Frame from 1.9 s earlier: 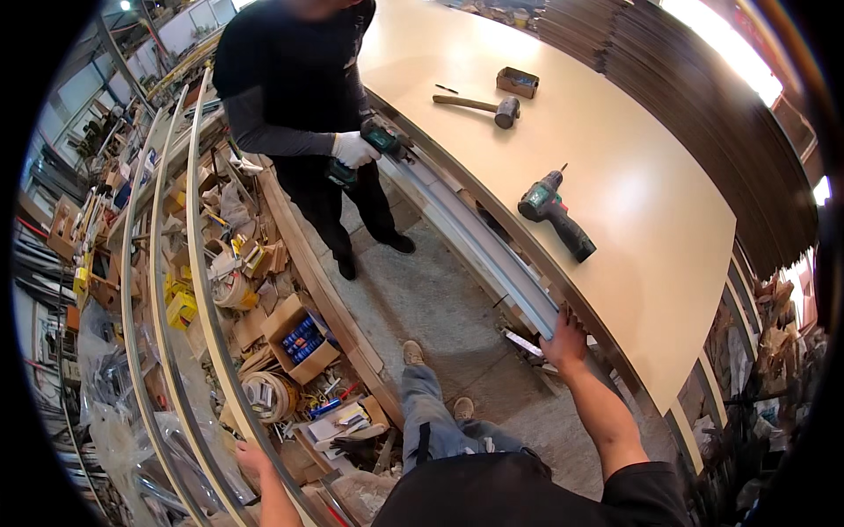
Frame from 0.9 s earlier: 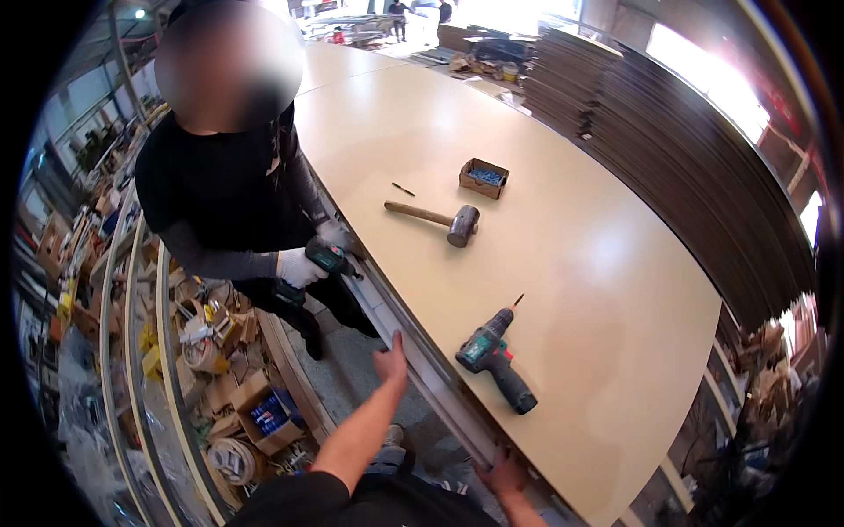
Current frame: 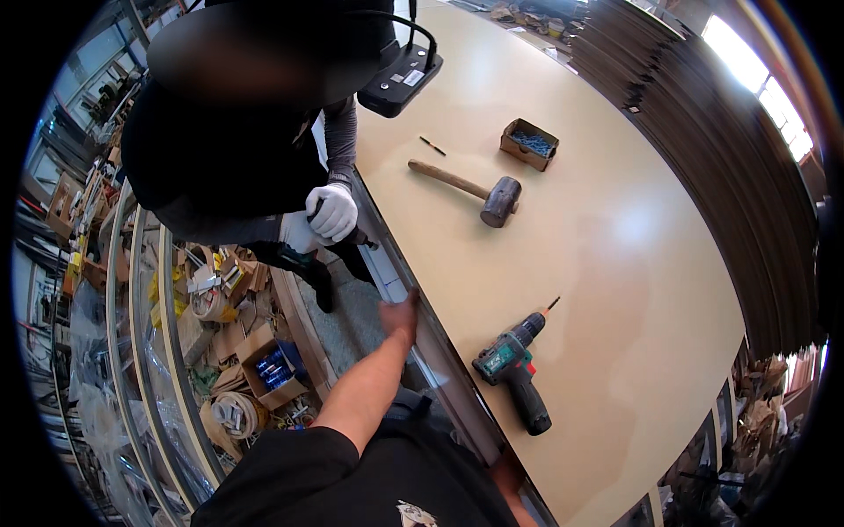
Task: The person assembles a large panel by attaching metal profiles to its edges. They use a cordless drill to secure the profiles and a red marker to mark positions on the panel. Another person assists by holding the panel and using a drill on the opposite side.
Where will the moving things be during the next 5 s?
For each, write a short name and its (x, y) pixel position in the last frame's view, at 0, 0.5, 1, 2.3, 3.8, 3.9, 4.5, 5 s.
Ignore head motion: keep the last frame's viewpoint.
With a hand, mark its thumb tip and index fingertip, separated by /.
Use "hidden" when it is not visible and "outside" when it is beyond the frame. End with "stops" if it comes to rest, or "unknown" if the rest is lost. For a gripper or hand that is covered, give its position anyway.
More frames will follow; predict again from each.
left hand: (415, 290)/(397, 298) (410, 291)/(393, 298) (411, 289)/(392, 299) (409, 290)/(394, 300) (412, 289)/(394, 298) (411, 289)/(396, 296) (415, 289)/(409, 297) (399, 299)/(427, 299)

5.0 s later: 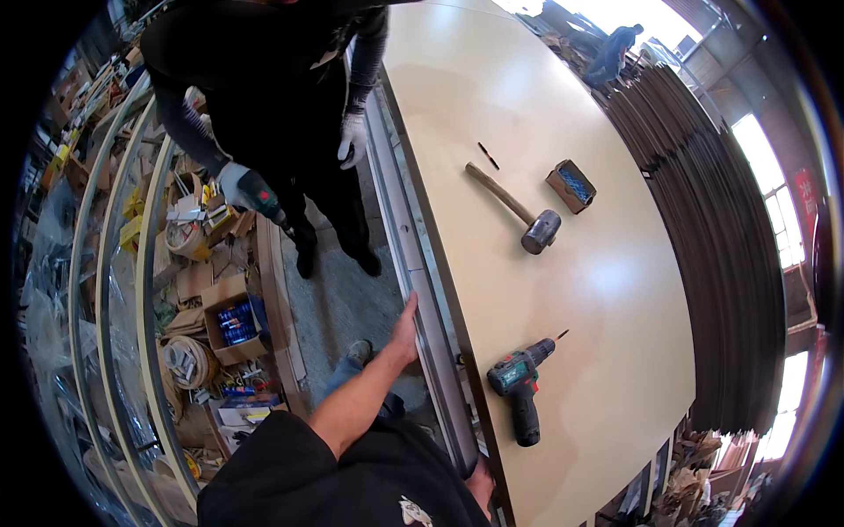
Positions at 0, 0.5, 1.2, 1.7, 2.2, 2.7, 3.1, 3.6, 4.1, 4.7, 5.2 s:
long grey metal profile: (415, 277) (405, 259) (414, 352) (441, 390) (447, 394) (470, 407) (466, 406) (467, 408) (449, 369) (427, 236) (444, 193)
left hand: (413, 293)/(436, 298) (402, 294)/(430, 298) (386, 276)/(400, 286) (412, 265)/(422, 273) (412, 247)/(419, 256) (445, 252)/(441, 256) (434, 240)/(432, 250) (431, 234)/(433, 249) (439, 265)/(433, 269) (470, 303)/(456, 312) (510, 339)/(495, 346)
right hand: (450, 473)/(481, 453) (469, 495)/(482, 488) outside outside outside outside outside outside outside outside (555, 426)/(560, 400)

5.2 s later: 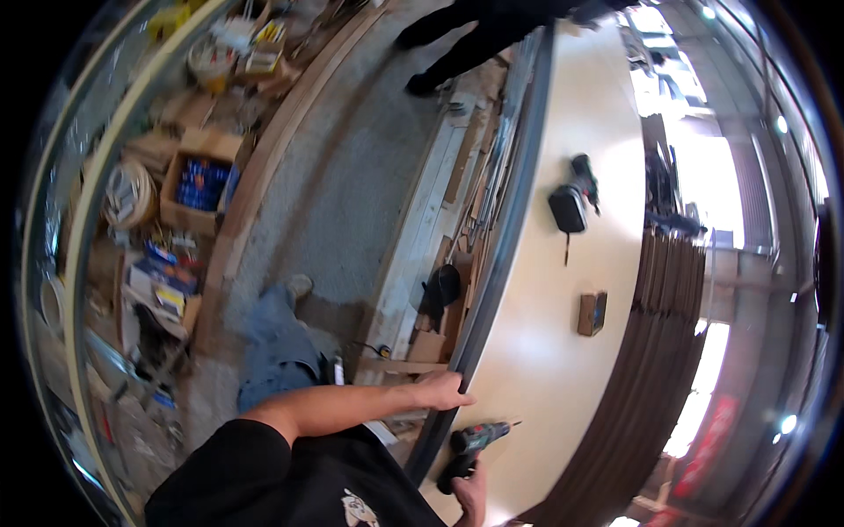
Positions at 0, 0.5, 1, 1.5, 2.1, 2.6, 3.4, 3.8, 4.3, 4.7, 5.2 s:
long grey metal profile: (508, 237) (560, 235) (538, 241) (469, 308) (379, 384) (367, 359) (441, 363) (449, 370) (442, 374) (457, 351) (494, 346)
teal cordless drill with slim black handle: (468, 448) (474, 464) (478, 449) (447, 525) outside outside outside outside outside outside outside
left hand: (475, 402)/(453, 392) (487, 425)/(470, 428) (483, 423)/(457, 429) (449, 384)/(431, 384) (454, 351)/(448, 345) (442, 327)/(438, 328) (415, 405)/(403, 389) (424, 421)/(407, 407) (432, 428)/(413, 417) (410, 451)/(398, 445) (287, 361)/(282, 368)
right hand: (455, 478)/(468, 458) (464, 499)/(469, 482) (446, 474)/(460, 459) (402, 512)/(426, 501) outside outside outside outside/(421, 526) outside (379, 511)/(413, 521) (416, 471)/(464, 472)

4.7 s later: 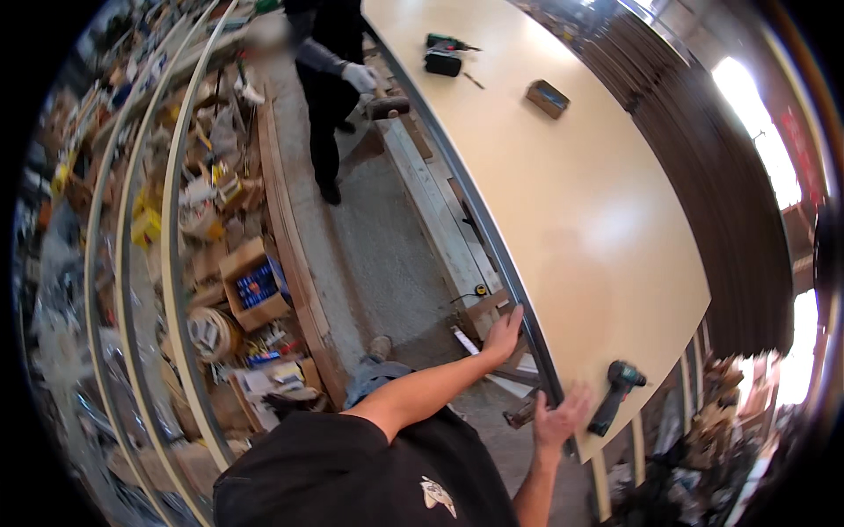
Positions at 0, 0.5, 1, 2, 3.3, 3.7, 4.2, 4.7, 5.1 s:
long grey metal profile: (472, 200) (506, 183) (530, 186) (499, 279) (449, 181) (434, 155) (443, 166) (444, 172) (436, 156)
left hand: (519, 310)/(516, 323) (387, 330)/(392, 343) (366, 383)/(374, 396) (544, 333)/(527, 339) (543, 329)/(528, 340) (548, 346)/(532, 355) (543, 341)/(531, 348) (524, 295)/(518, 302) (527, 300)/(520, 311)
right hand: (545, 398)/(582, 383) (546, 331)/(580, 293) (554, 333)/(592, 293) (511, 421)/(537, 415) (581, 445)/(575, 429) (582, 458)/(577, 437) (574, 454)/(568, 434) unknown

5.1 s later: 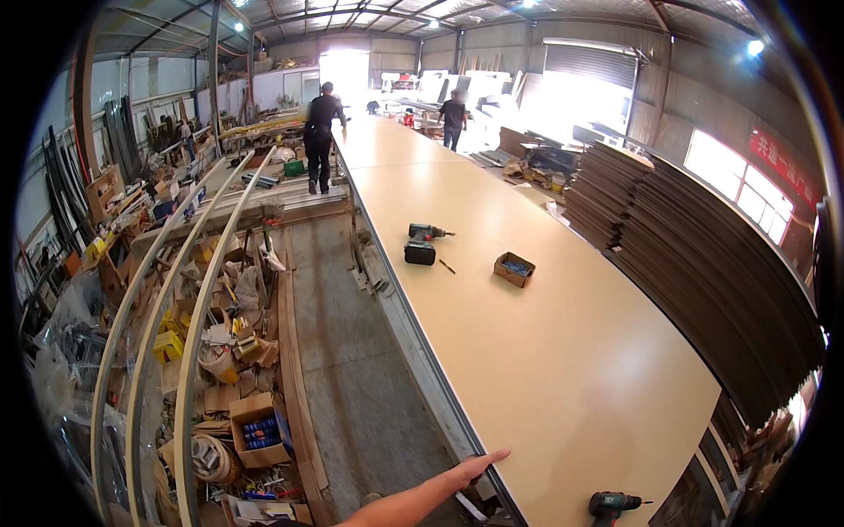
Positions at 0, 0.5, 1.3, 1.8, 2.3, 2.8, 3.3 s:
long grey metal profile: (415, 336) (414, 334) (414, 337) (417, 338) (418, 337) (504, 434) (409, 375)
left hand: (505, 452)/(503, 464) (502, 450)/(501, 462) (501, 450)/(501, 459) (502, 450)/(501, 461) (503, 451)/(500, 462) (524, 466)/(518, 474) (522, 453)/(508, 458)
right hand: outside outside outside outside outside outside (625, 509)/(623, 490)

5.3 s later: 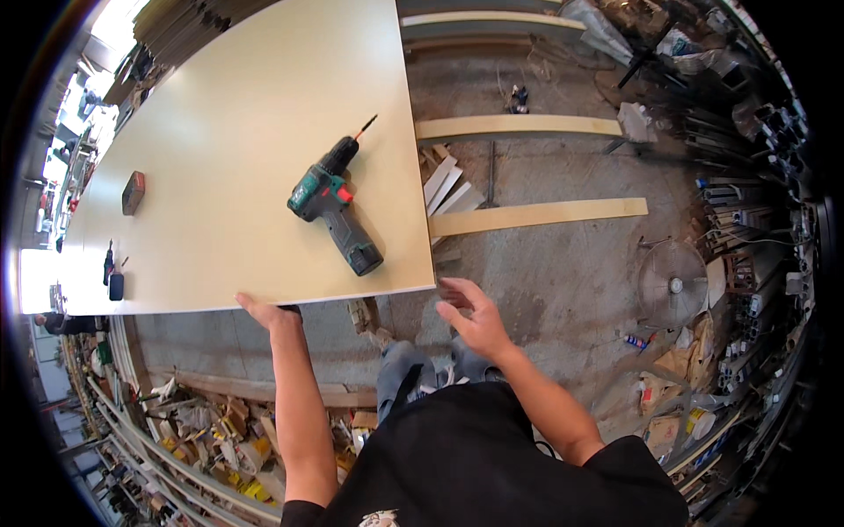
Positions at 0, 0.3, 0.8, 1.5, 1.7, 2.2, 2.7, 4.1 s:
long grey metal profile: (231, 310) (233, 308) (190, 335) (158, 340) (158, 340) (158, 340) (158, 340) (260, 191)
teal cordless drill with slim black handle: (330, 200) (330, 200) (343, 183) (288, 429) (304, 429) (319, 431) (297, 405) (344, 374)
left hand: (239, 291)/(254, 265) (246, 305)/(267, 293) (420, 314)/(439, 315) (312, 345)/(321, 336) (287, 357)/(293, 348) (260, 361)/(263, 356) (255, 349)/(264, 342) (291, 260)/(301, 229)
right hand: (443, 311)/(449, 285) (449, 272)/(445, 252) (479, 262)/(471, 232) (320, 415)/(309, 399) (340, 427)/(315, 403) (333, 432)/(323, 407) (319, 403)/(320, 395) (328, 387)/(342, 357)

